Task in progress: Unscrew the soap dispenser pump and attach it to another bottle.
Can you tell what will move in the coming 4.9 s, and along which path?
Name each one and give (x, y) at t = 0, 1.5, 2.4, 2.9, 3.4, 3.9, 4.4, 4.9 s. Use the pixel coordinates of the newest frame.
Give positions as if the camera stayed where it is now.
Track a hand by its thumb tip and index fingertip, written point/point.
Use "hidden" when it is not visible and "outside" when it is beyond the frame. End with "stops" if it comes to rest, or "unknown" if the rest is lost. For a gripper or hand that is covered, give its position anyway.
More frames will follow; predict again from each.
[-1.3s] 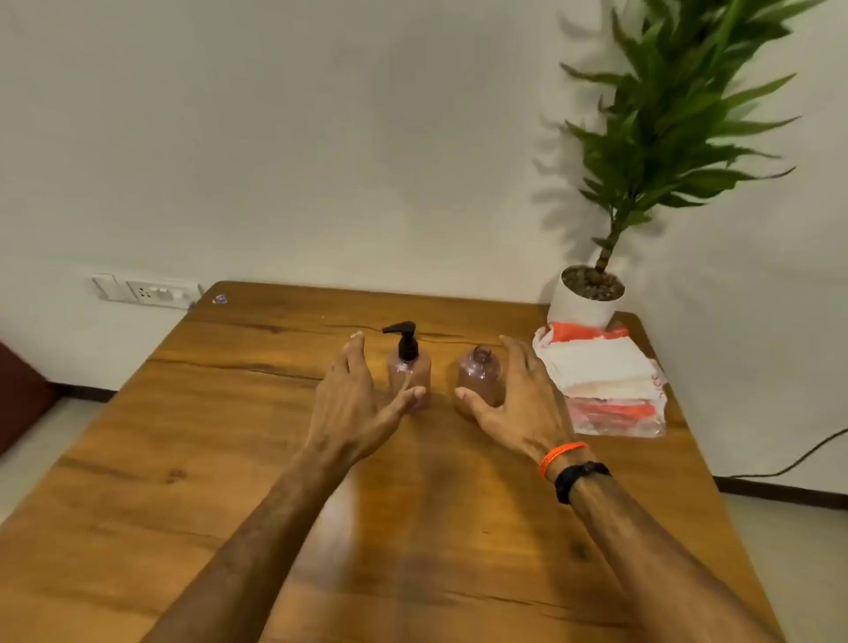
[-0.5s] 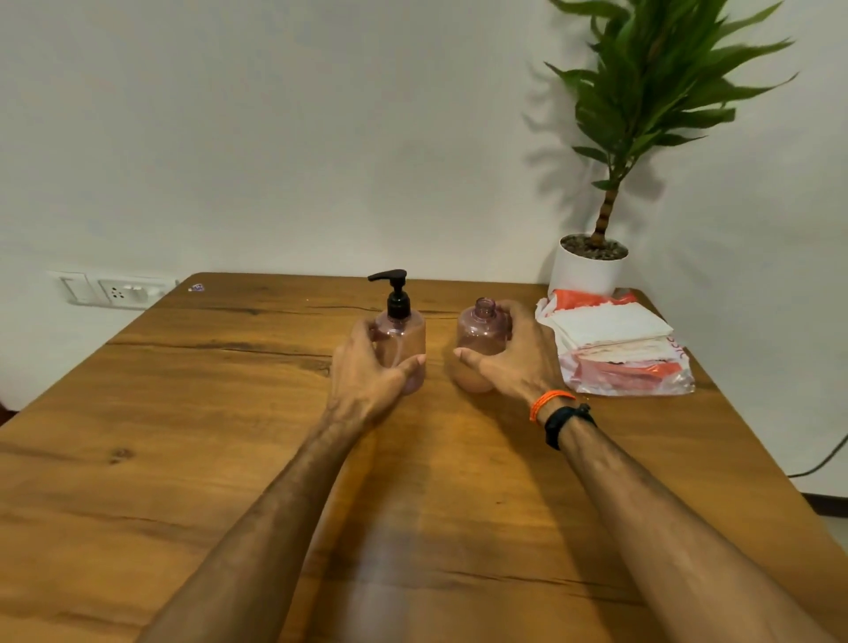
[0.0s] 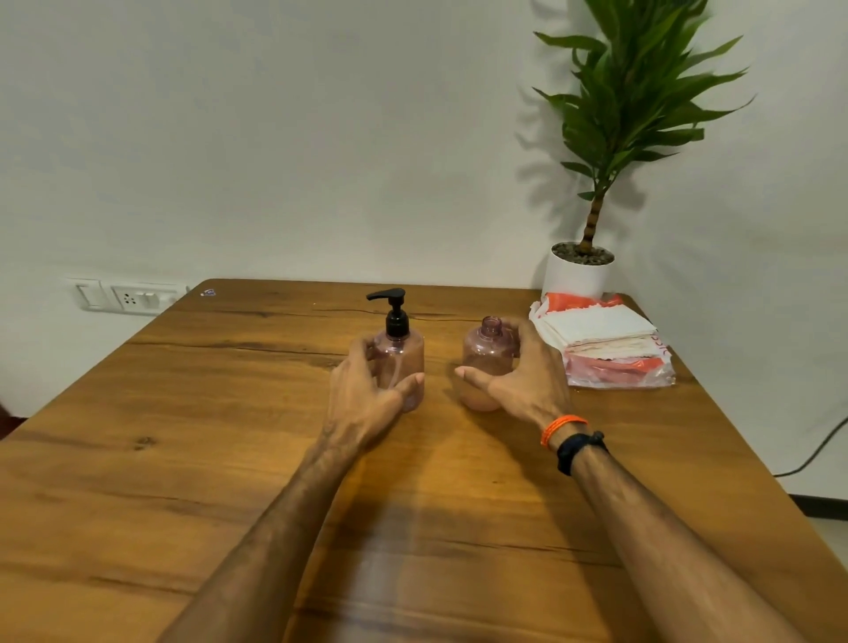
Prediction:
black dispenser pump: (396, 314) (372, 303) stops
empty translucent purple bottle: (398, 366) (381, 359) stops
left hand: (424, 377)/(381, 334) (399, 385)/(374, 347) stops
right hand: (455, 369)/(500, 319) (354, 318)/(372, 306) (355, 319)/(377, 303) (362, 320)/(373, 302) (361, 319)/(372, 297) (353, 322)/(375, 299) (359, 321)/(374, 302) (361, 322)/(373, 297)

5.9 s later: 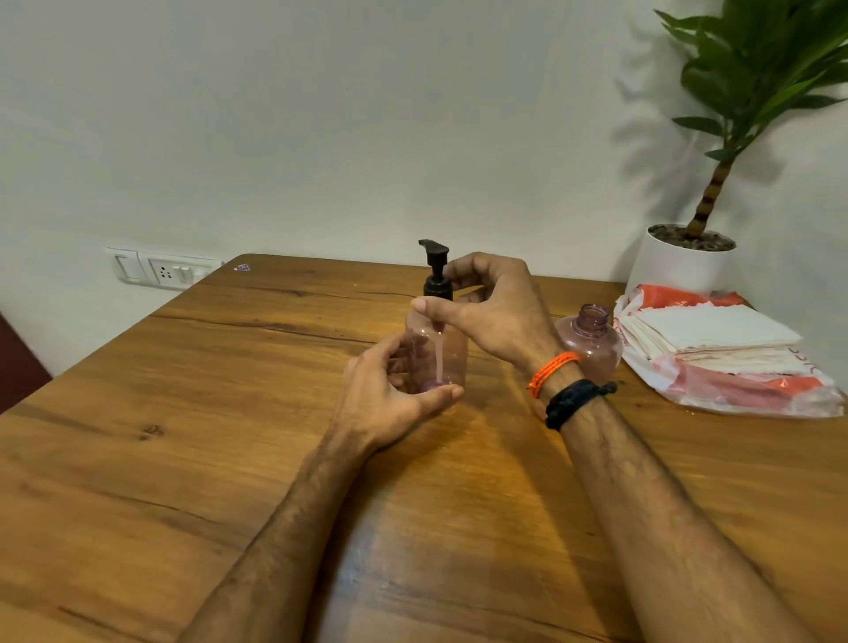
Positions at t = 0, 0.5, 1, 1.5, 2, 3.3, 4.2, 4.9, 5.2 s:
black dispenser pump: (437, 277) (437, 276) (436, 271) (506, 157) (705, 81) (597, 291) stops
translucent purple bottle with liquid: (588, 349) (588, 349) (588, 349) (588, 349) (588, 349) (584, 366) stops
left hand: (457, 388)/(426, 336) (458, 389)/(426, 335) (459, 390)/(427, 339) (465, 394)/(421, 335) (598, 361)/(506, 273) (623, 392)/(573, 329) (619, 390)/(560, 331) (624, 393)/(559, 328) (627, 393)/(561, 327)
right hand: (414, 297)/(436, 273) (414, 297)/(435, 278) (413, 291)/(434, 271) (471, 183)/(494, 162) (662, 108)/(689, 85) (572, 321)/(592, 289) (576, 326)/(592, 292) (591, 335)/(584, 300) (583, 335)/(578, 293)

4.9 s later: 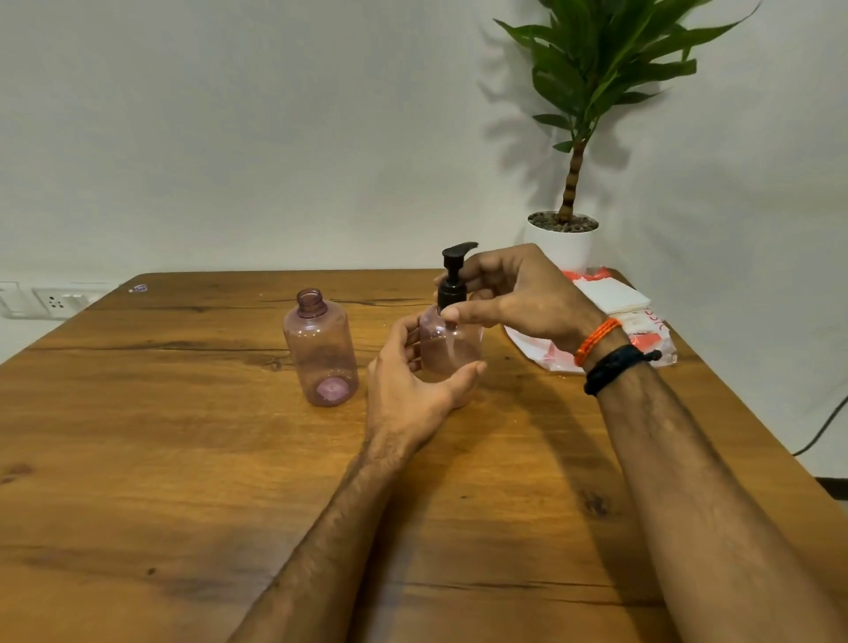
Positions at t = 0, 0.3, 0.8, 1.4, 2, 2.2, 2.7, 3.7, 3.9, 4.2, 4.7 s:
right hand: (447, 317)/(445, 286) (440, 317)/(439, 280) (447, 313)/(441, 279) (443, 315)/(447, 285) (430, 317)/(454, 285) (444, 305)/(441, 273) (453, 310)/(444, 278) (430, 318)/(455, 291) (422, 313)/(448, 290) (441, 314)/(439, 283) (422, 301)/(442, 273)

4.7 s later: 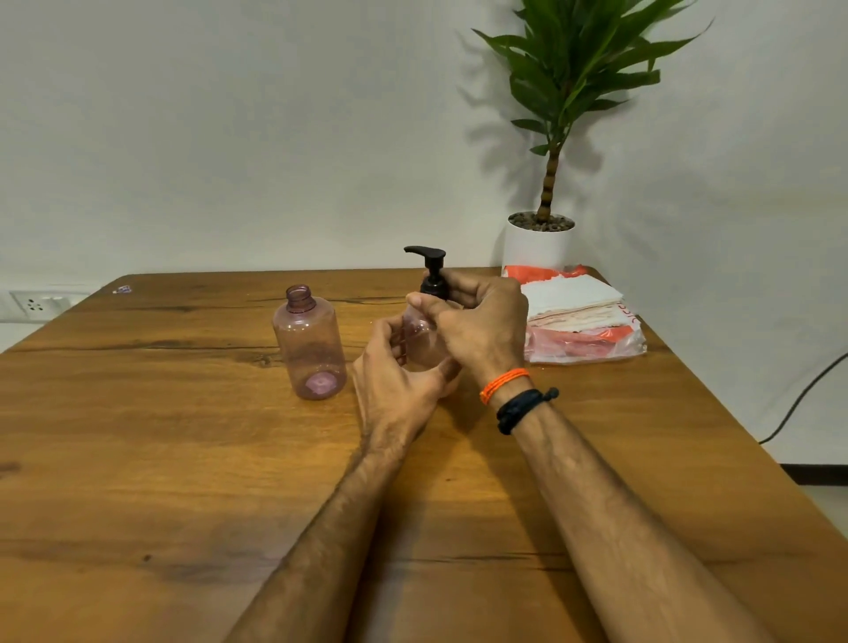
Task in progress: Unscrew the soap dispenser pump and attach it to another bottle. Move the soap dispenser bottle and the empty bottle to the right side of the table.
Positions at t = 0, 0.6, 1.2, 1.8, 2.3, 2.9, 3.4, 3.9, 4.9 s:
empty translucent purple bottle: (309, 346) (309, 346) (309, 346) (309, 346) (309, 346) (309, 346) (309, 345) (522, 350) (689, 370)
translucent purple bottle with liquid: (425, 343) (430, 345) (417, 344) (433, 350) (431, 327) stops
left hand: (468, 353)/(420, 320) (465, 358)/(416, 320) (450, 351)/(416, 319) (437, 391)/(381, 327) (417, 380)/(396, 309) (289, 408)/(272, 375) (302, 397)/(275, 324) (526, 403)/(488, 324) (544, 383)/(521, 341)
right hand: (407, 296)/(426, 270) (427, 307)/(429, 277) (409, 284)/(424, 285) (454, 343)/(470, 309) (439, 351)/(460, 306) (381, 374)/(383, 344) (301, 384)/(334, 309) (527, 366)/(549, 317) (637, 361)/(641, 334)

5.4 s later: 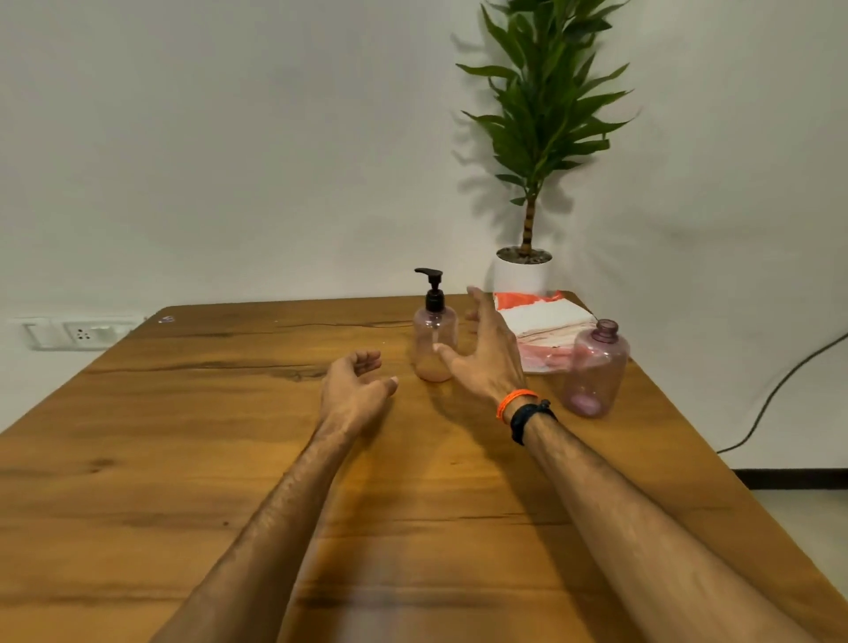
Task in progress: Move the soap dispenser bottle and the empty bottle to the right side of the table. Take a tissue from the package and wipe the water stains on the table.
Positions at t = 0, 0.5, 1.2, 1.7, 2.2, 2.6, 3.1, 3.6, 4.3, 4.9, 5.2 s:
black dispenser pump: (435, 294) (432, 294) (426, 341) (431, 356) (433, 358) (455, 358) (460, 356) (470, 328) (450, 325) (454, 318) (454, 318)
translucent purple bottle with liquid: (433, 343) (429, 339) (457, 390) (477, 398) (478, 400) (502, 404) (504, 402) (471, 388) (449, 383) (448, 371) (448, 371)
left hand: (396, 375)/(375, 350) (353, 401)/(342, 370) (342, 431)/(336, 409) (340, 430)/(331, 412) (339, 430)/(329, 413) (339, 430)/(330, 412) (339, 430)/(330, 411) (339, 429)/(331, 412) (341, 428)/(332, 408) (536, 335)/(534, 317) (533, 319)/(520, 305)
right hand: (435, 346)/(467, 287) (407, 344)/(436, 260) (431, 403)/(408, 307) (446, 421)/(407, 326) (447, 425)/(409, 333) (467, 418)/(434, 328) (479, 413)/(447, 325) (445, 392)/(472, 287) (436, 374)/(470, 307) (599, 284)/(591, 261) (630, 291)/(622, 279)

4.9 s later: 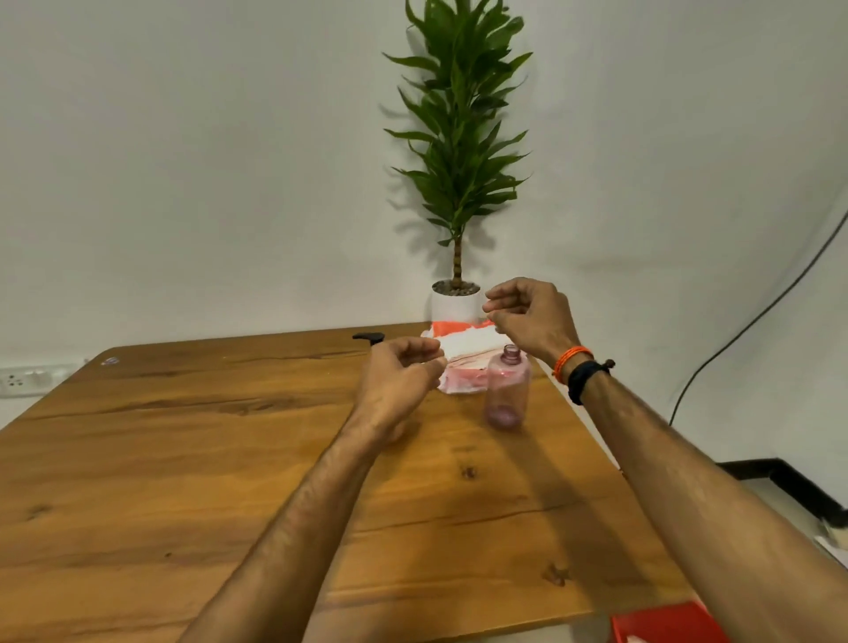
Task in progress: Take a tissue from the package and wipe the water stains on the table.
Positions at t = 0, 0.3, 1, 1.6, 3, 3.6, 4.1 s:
white tissue: (472, 342) (472, 342) (472, 342) (456, 339) (461, 337) (463, 337) (473, 323)
left hand: (443, 362)/(441, 347) (452, 347)/(442, 335) (456, 343)/(434, 342) (447, 338)/(437, 337) (441, 341)/(436, 319) (445, 316)/(440, 315) (452, 297)/(453, 297)
right hand: (496, 317)/(489, 298) (529, 319)/(522, 310) (482, 340)/(490, 333) (458, 350)/(463, 339) (465, 350)/(469, 336) (467, 351)/(470, 336) (481, 325)/(489, 309)

